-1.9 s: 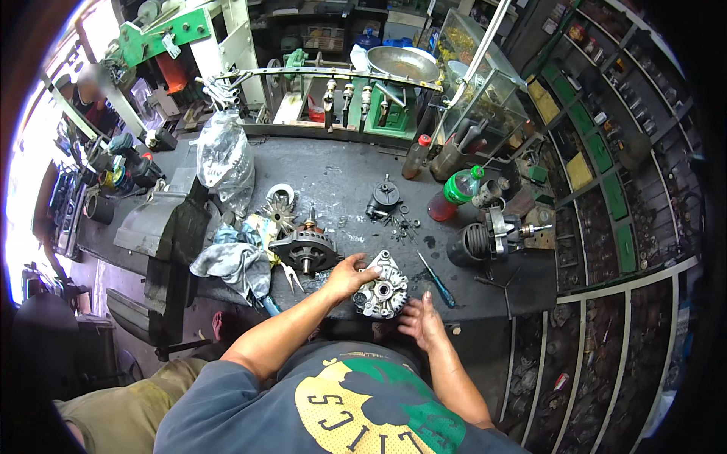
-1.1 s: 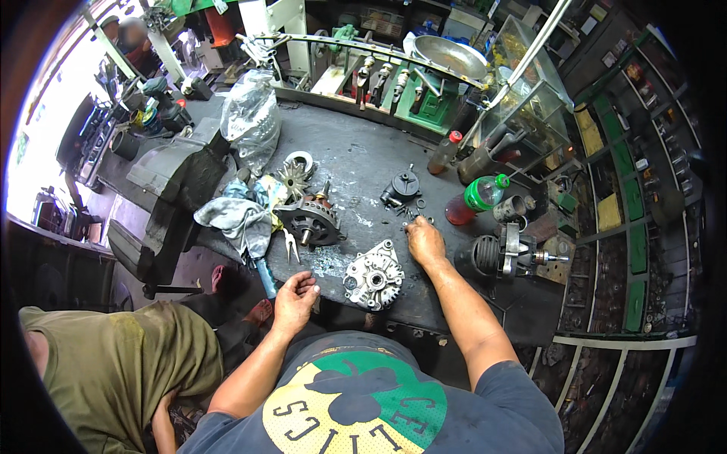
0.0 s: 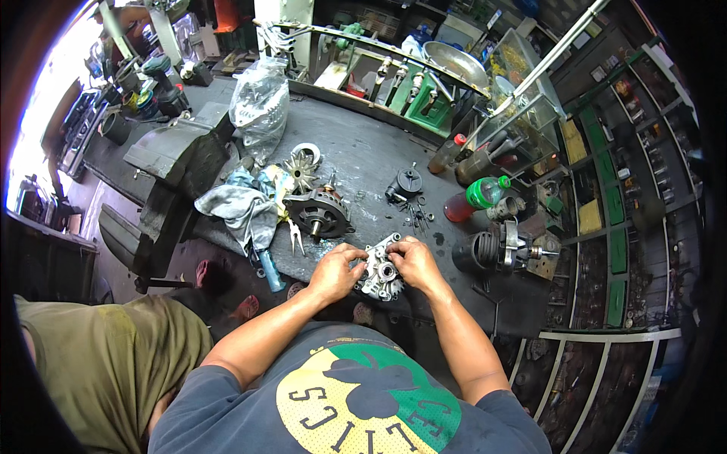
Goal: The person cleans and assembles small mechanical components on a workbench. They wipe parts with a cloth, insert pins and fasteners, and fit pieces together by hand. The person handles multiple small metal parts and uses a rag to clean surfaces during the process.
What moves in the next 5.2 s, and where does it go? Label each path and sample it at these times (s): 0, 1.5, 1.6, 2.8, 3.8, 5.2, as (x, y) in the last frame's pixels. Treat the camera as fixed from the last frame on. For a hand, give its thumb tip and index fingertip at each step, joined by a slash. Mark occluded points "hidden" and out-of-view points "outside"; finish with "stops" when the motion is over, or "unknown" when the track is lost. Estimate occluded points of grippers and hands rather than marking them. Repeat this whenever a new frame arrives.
silver alternator housing: (383, 270) (379, 273) (380, 273) (379, 271) (382, 270) (378, 251)
left hand: (365, 266)/(365, 257) (363, 266)/(363, 261) (363, 265)/(363, 260) (361, 264)/(361, 258) (365, 265)/(362, 257) (366, 258)/(351, 237)
right hand: (391, 256)/(389, 250) (384, 261)/(387, 257) (383, 261)/(387, 257) (399, 267)/(398, 262) (402, 269)/(404, 262) (411, 225)/(412, 223)

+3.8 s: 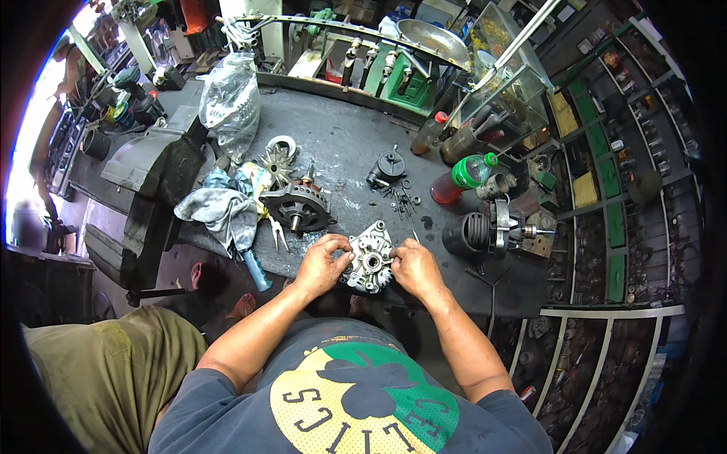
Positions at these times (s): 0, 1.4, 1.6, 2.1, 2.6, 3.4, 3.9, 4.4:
silver alternator housing: (370, 260) (366, 239) stops
left hand: (351, 256)/(348, 248) (352, 249)/(336, 228) (341, 243)/(341, 234) (344, 236)/(344, 231) stops
right hand: (390, 258)/(392, 250) (397, 211)/(399, 209) (395, 244)/(394, 238) (380, 254)/(384, 248) (383, 256)/(387, 251) (402, 212)/(401, 206) (402, 210)/(402, 209) (377, 267)/(378, 262)

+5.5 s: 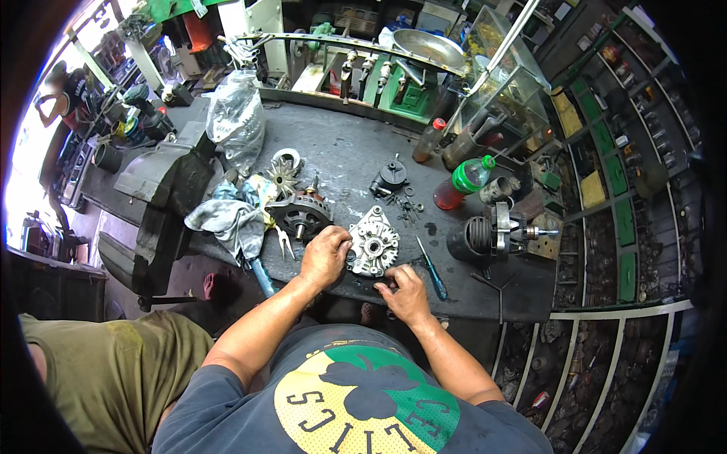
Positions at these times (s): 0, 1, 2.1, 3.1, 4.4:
right hand: (376, 286)/(386, 279) (404, 217)/(404, 213) (364, 268)/(361, 262) (357, 269)/(363, 263) (355, 280)/(369, 268)

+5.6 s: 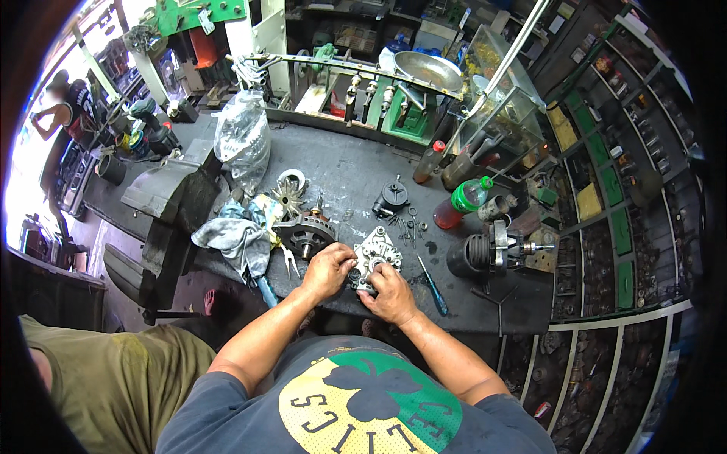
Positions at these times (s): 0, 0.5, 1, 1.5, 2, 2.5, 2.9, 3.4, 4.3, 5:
small black bushing: hidden hidden hidden hidden hidden hidden hidden hidden (407, 250) (357, 266)
left hand: (354, 262)/(354, 258) (352, 261)/(352, 257) (349, 262)/(349, 259) (348, 262)/(349, 259) (350, 263)/(350, 259) (351, 262)/(352, 258) (350, 263)/(350, 258) (343, 270)/(342, 259) (341, 279)/(338, 270) (344, 277)/(343, 267)
right hand: (362, 290)/(370, 282) (357, 285)/(368, 281) (357, 286)/(364, 280) (354, 285)/(364, 281) (360, 285)/(363, 280) (360, 285)/(363, 280) (360, 286)/(361, 279) (400, 253)/(401, 247) (414, 254)/(405, 242) (360, 266)/(363, 251)

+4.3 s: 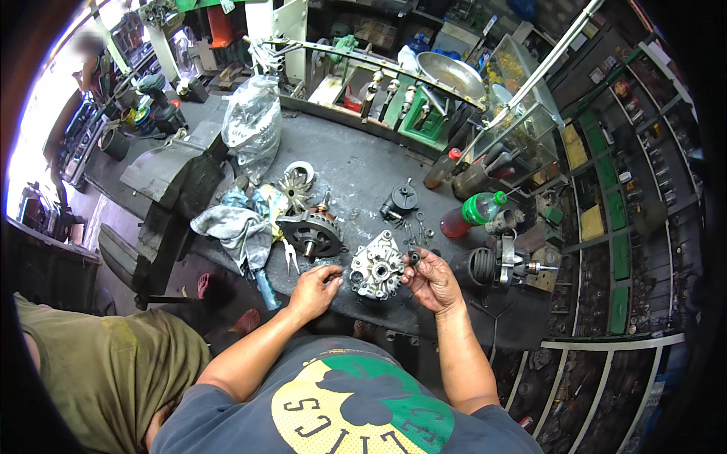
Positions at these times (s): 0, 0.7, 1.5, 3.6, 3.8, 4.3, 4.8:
small black bushing: (413, 259) (360, 269) (360, 260) (356, 268) stops
left hand: (341, 281)/(340, 271) (345, 279)/(345, 269) (347, 275)/(345, 265) (361, 274)/(358, 259) stops
right hand: (420, 264)/(412, 251) (363, 270)/(367, 254) (362, 264)/(367, 260) (362, 268)/(359, 261) (360, 266)/(362, 259) (369, 271)/(368, 261) (371, 271)/(367, 257)

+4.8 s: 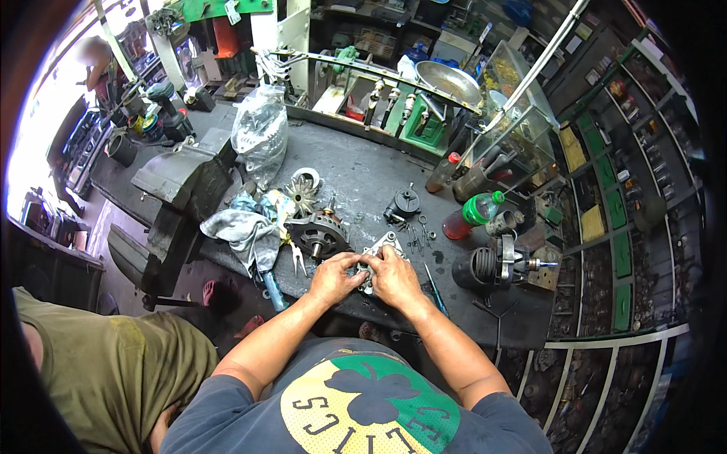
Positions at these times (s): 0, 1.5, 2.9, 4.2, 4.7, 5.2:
silver alternator housing: (382, 262) (373, 267) (378, 276) (381, 263) (378, 275) (375, 277)
three-way socket wrench: (499, 318) (499, 318) (386, 251) (376, 253) stops
small black bushing: (363, 267) (350, 261) hidden hidden hidden hidden
left hand: (365, 275)/(360, 258) (348, 272)/(348, 253) (371, 274)/(366, 257) (358, 273)/(355, 260) (366, 274)/(362, 259) (369, 273)/(364, 259)
right hand: (376, 271)/(372, 258) (440, 307)/(446, 298) (374, 260)/(373, 254) (360, 261)/(359, 254) (367, 261)/(372, 257) (369, 258)/(367, 251)

